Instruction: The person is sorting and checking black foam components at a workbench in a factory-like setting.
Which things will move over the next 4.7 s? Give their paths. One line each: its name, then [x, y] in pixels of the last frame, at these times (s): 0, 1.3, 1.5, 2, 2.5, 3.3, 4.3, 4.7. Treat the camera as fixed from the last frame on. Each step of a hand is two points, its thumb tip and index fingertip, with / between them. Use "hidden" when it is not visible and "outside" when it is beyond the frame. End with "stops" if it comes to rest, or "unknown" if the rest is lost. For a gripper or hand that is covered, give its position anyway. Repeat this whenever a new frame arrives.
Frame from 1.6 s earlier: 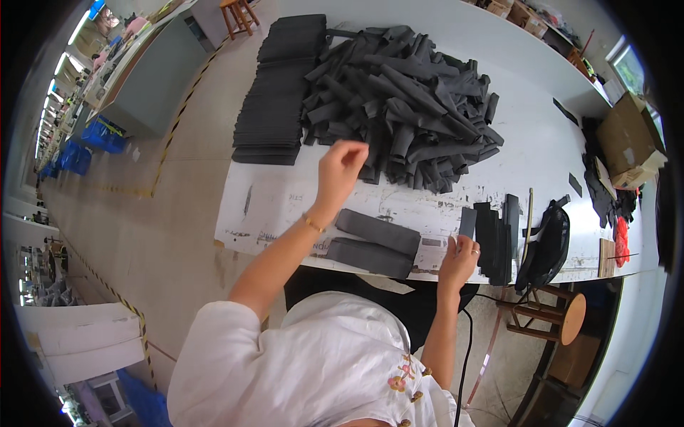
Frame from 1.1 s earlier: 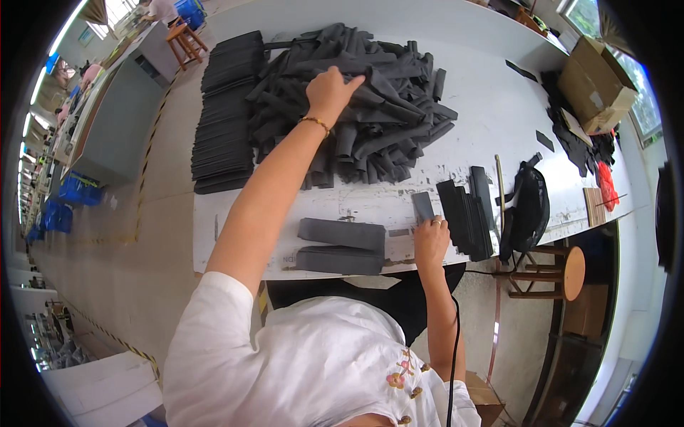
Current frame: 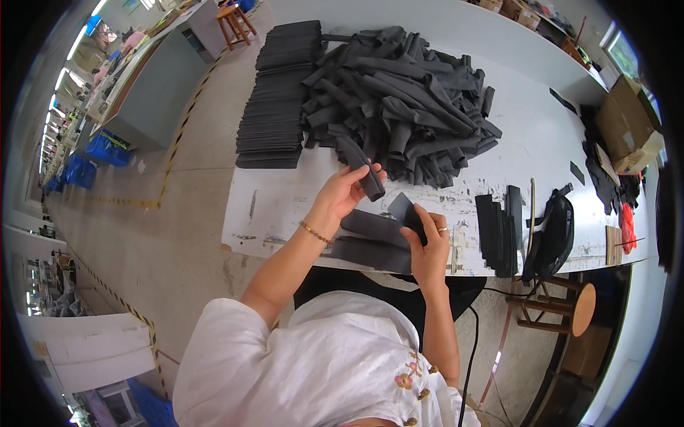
dark grey fabric sleeve: [360, 168] [354, 180] [352, 180] [354, 178] [353, 183] [346, 178] [382, 228] [386, 229]
flat black insert strip: [409, 217] [394, 227] [405, 229] hidden hidden hidden hidden hidden
left hand: [365, 164]/[371, 161] [393, 194]/[406, 197] [379, 182]/[395, 182] [369, 171]/[386, 165] [377, 185]/[395, 181] [364, 172]/[384, 166] [358, 198]/[358, 188] [412, 96]/[413, 91]
right hand: [405, 229]/[416, 206] [390, 228]/[400, 210] [397, 235]/[407, 222] [403, 230]/[408, 225] [400, 228]/[404, 226] [392, 213]/[404, 210] [416, 233]/[423, 235] [473, 240]/[485, 234]

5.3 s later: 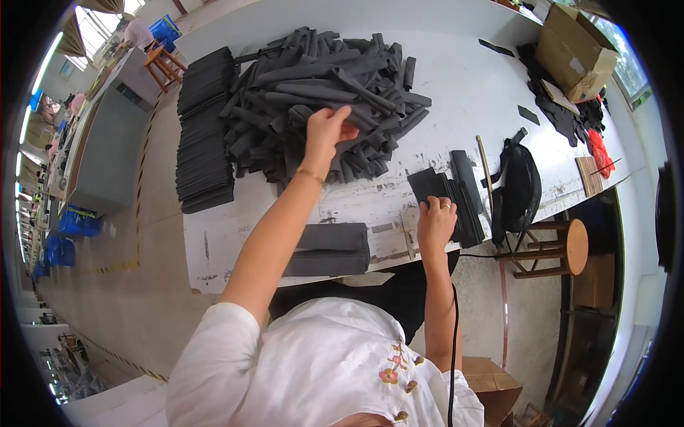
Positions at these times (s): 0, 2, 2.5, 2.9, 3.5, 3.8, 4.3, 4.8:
dark grey fabric sleeve: [355, 120] [303, 186] [280, 188] [288, 193] [285, 198] [280, 200] [281, 206] [256, 204]
flat black insert strip: [425, 192] [352, 223] [344, 222] [342, 234] [347, 225] hidden hidden hidden
left hand: [347, 108]/[350, 115] [312, 182]/[313, 174] [316, 194]/[315, 171] [322, 200]/[337, 198] [306, 195]/[327, 190] [291, 193]/[311, 183] [301, 204]/[319, 195] [257, 188]/[275, 174]
right hand: [423, 206]/[432, 196] [356, 234]/[355, 221] [334, 230]/[340, 207] [332, 237]/[333, 222] [343, 238]/[341, 232] [339, 235]/[338, 233] [333, 236]/[329, 232] [354, 220]/[359, 221]

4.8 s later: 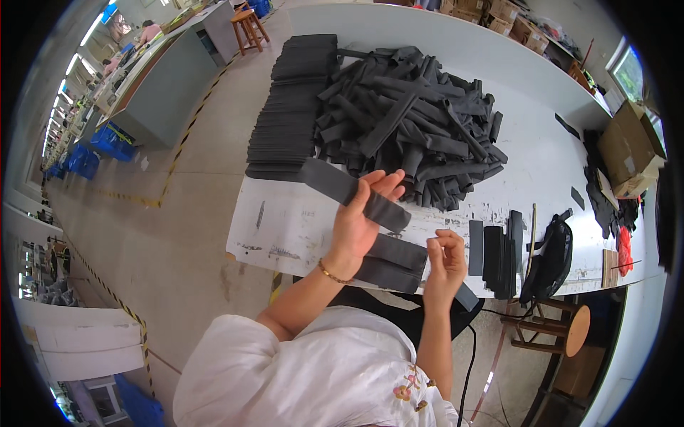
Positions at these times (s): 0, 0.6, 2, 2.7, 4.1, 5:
dark grey fabric sleeve: [354, 194] [378, 209] [386, 248] stops
dark grey fabric sleeve: [389, 124] [389, 124] [386, 129] [376, 171] [365, 185] [370, 198]
flat black insert strip: [465, 296] [465, 296] [474, 305] [410, 235] [407, 240] hidden
left hand: [360, 180]/[381, 174] [383, 195]/[403, 188] [380, 137]/[374, 131] [382, 175]/[387, 175] [400, 194]/[409, 199] [385, 190]/[402, 184]
right hand: [431, 241]/[434, 243] [402, 237]/[404, 237] [453, 285]/[455, 279] [402, 243]/[414, 229] [406, 253]/[415, 234] [410, 248]/[415, 248]

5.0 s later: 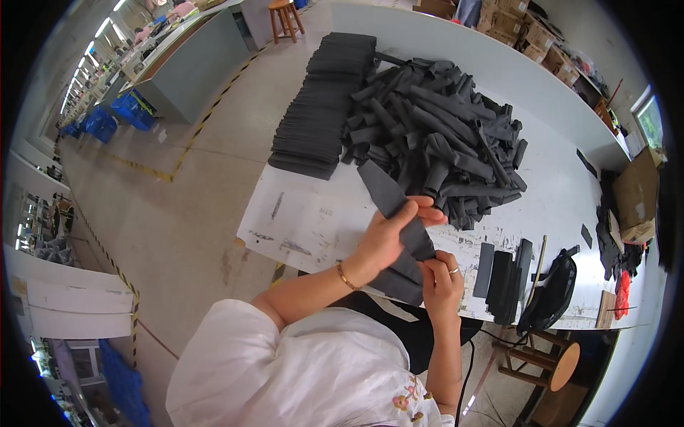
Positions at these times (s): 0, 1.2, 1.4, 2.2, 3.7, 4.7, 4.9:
dark grey fabric sleeve: [394, 207] [403, 223] [403, 232] [390, 282] [387, 277] stops
left hand: [411, 202]/[427, 198] [396, 199]/[418, 196] [374, 193]/[386, 193] [359, 267]/[354, 264] [396, 263]/[403, 248] [364, 217]/[367, 202] [368, 222]/[371, 208]
right hand: [424, 262]/[429, 263] [433, 248]/[436, 249] [433, 251]/[436, 256] [409, 303]/[427, 297] [401, 278]/[417, 258] [394, 268]/[408, 241] [380, 262]/[394, 235]

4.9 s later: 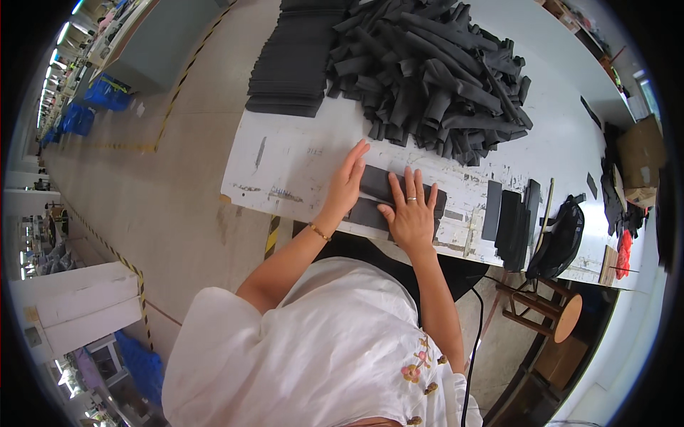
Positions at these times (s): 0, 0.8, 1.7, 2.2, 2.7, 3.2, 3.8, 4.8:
dark grey fabric sleeve: hidden [453, 88] [375, 121] [384, 128] [383, 126] [393, 138] [375, 137] [388, 154]
flat black insert strip: [492, 210] [489, 203] [478, 205] [460, 202] [432, 188] [462, 199] [417, 195] hidden
left hand: [363, 160]/[365, 144] [452, 92]/[455, 82] [376, 122]/[380, 118] [390, 130]/[392, 130] [398, 130]/[403, 130] [414, 149]/[416, 142] [422, 161]/[434, 165] [412, 147]/[431, 147]
right hand: [380, 204]/[393, 173] [482, 213]/[495, 210] [480, 218]/[483, 217] [451, 212]/[466, 211] [430, 197]/[438, 182] [440, 189]/[444, 174] [413, 198]/[420, 187] [437, 204]/[440, 200]

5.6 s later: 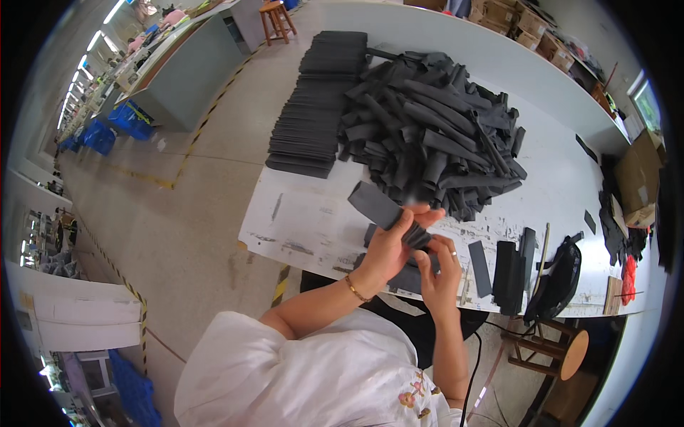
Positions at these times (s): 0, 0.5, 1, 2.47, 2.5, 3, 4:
dark grey fabric sleeve: [389, 213] [404, 224] [405, 226] [405, 250] stops
dark grey fabric sleeve: [451, 147] [451, 147] [451, 147] [480, 145] [478, 136] [410, 181] [413, 206]
flat black insert strip: [480, 268] [480, 268] [480, 268] [475, 253] [476, 255] [441, 250] [461, 261]
left hand: [406, 211]/[425, 207] [393, 201]/[414, 200] [381, 197]/[388, 199] [451, 139]/[449, 131] [451, 137]/[448, 128] [407, 175]/[410, 178] [420, 211]/[420, 206]
right hand: [416, 254]/[424, 248] [442, 242]/[445, 243] [431, 249]/[438, 242] [479, 265]/[479, 263] [483, 265]/[483, 263] [430, 259]/[446, 254] [442, 255]/[445, 239]

